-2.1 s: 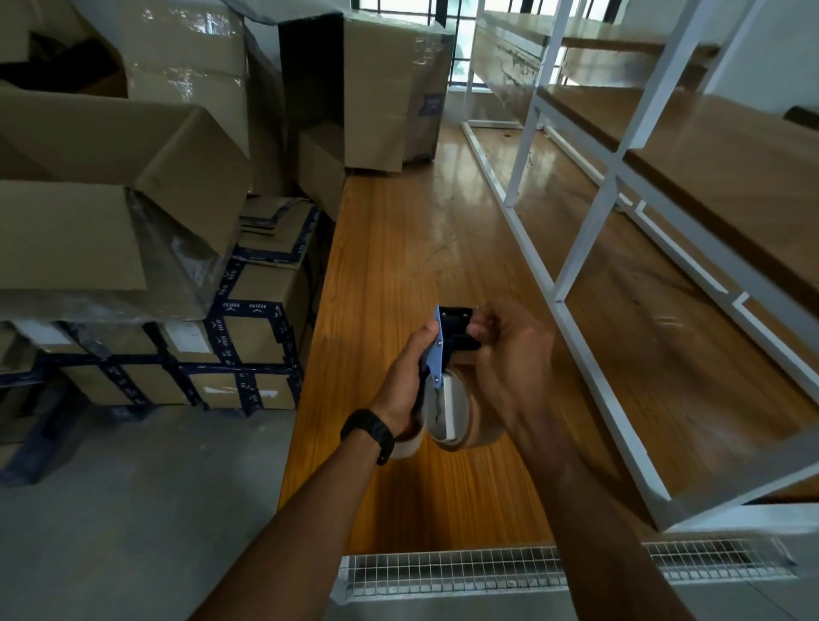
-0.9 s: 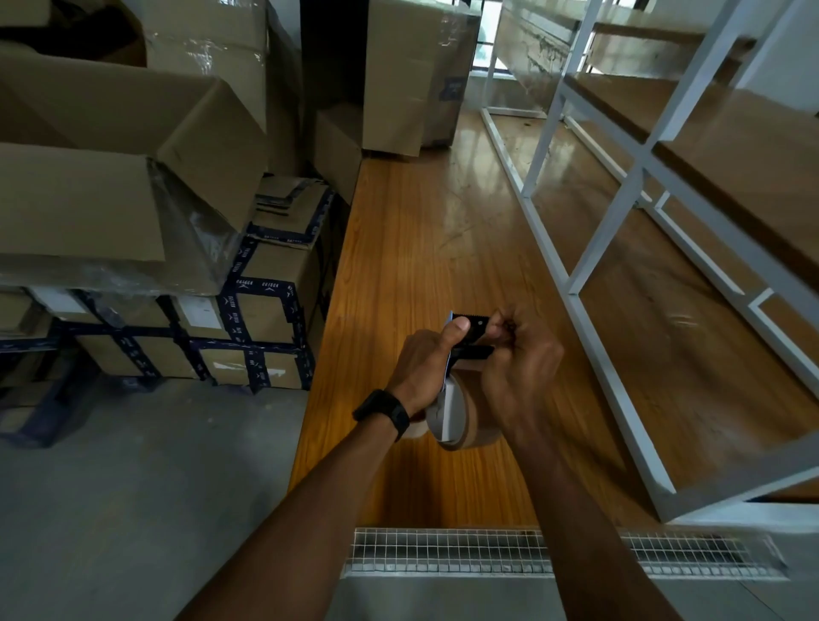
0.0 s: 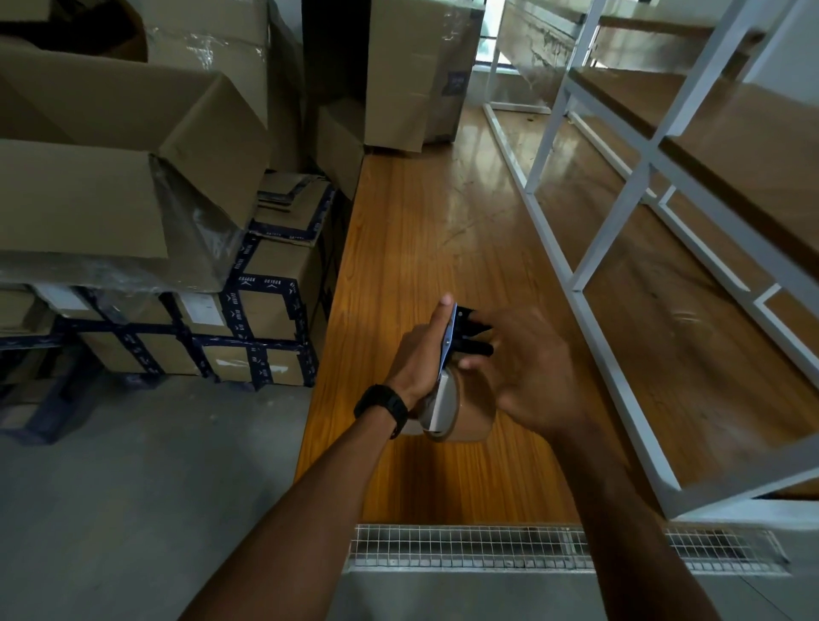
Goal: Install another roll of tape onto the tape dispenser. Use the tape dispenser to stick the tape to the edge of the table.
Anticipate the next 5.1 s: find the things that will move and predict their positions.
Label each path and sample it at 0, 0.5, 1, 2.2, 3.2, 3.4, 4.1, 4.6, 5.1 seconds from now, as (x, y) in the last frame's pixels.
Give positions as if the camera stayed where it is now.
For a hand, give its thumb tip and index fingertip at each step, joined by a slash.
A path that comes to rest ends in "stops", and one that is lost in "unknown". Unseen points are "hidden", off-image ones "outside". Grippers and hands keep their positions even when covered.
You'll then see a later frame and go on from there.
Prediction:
blue tape dispenser with brown tape: (457, 373) (450, 373) (450, 372) (463, 386) (500, 414) (518, 414) (518, 392) (496, 392) (456, 504)
thin beige tape roll: (412, 424) (412, 424) (412, 424) hidden hidden (420, 403) (394, 314) stops
left hand: (449, 290)/(470, 339) (445, 297)/(451, 353) (448, 300)/(451, 357) (487, 344)/(469, 359) (474, 385)/(475, 392) (428, 411)/(417, 406) (389, 325)/(397, 310) (468, 357)/(473, 363) (440, 377)/(440, 372)
right hand: (468, 350)/(476, 314) (474, 367)/(471, 343) (473, 354)/(472, 339) (486, 383)/(495, 374) (499, 420)/(508, 405) (521, 421)/(532, 406) (527, 408)/(532, 378) (508, 403)/(509, 372) (455, 491)/(467, 484)

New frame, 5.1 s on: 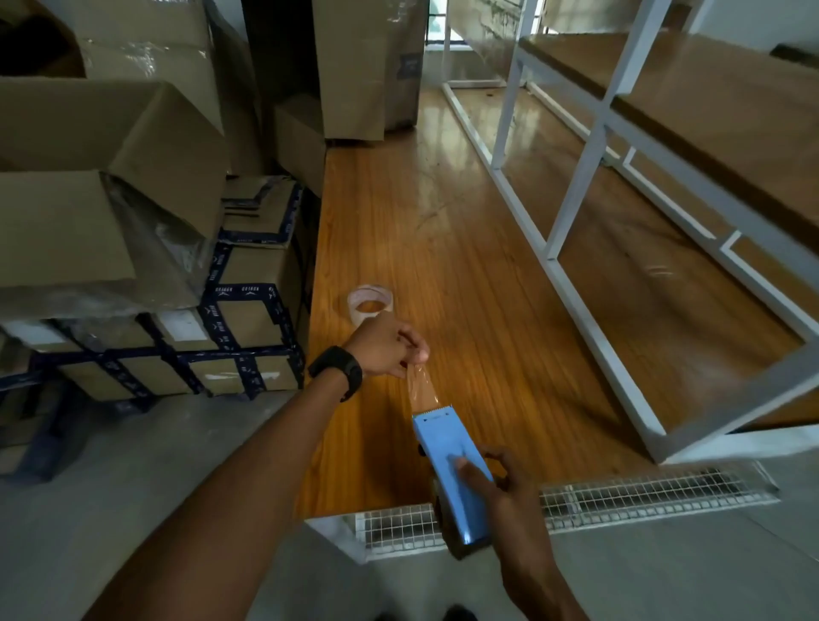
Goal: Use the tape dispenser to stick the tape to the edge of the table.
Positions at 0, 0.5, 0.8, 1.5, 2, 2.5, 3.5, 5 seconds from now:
blue tape dispenser with brown tape: (453, 476) (438, 549) (434, 550) (437, 559) (443, 590) (440, 579) (446, 572) (460, 465)
left hand: (425, 357)/(425, 353) (422, 424)/(424, 425) (419, 411)/(421, 417) (439, 454)/(423, 420) (440, 452)/(422, 409) (449, 439)/(424, 399) (446, 438)/(430, 396) (441, 453)/(433, 446)
right hand: (450, 464)/(462, 456) (436, 519)/(456, 518) (425, 535)/(439, 550) (426, 519)/(438, 562) (438, 559)/(448, 617) (440, 536)/(447, 567) (445, 533)/(456, 545) (474, 428)/(467, 463)

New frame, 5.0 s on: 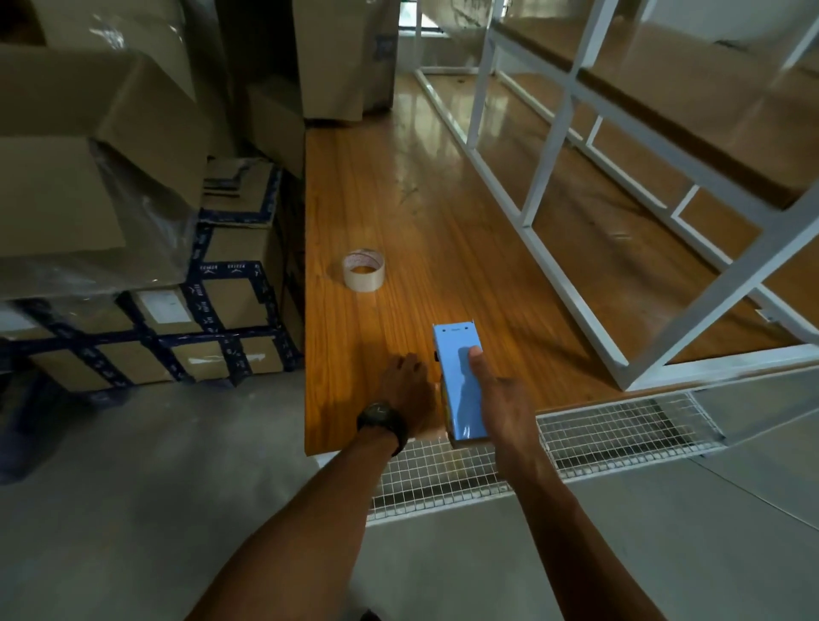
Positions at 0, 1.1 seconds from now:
blue tape dispenser with brown tape: (461, 382) (470, 312)
left hand: (437, 394)/(429, 391) (416, 371)/(420, 371)
right hand: (472, 349)/(467, 381) (465, 335)/(467, 320)

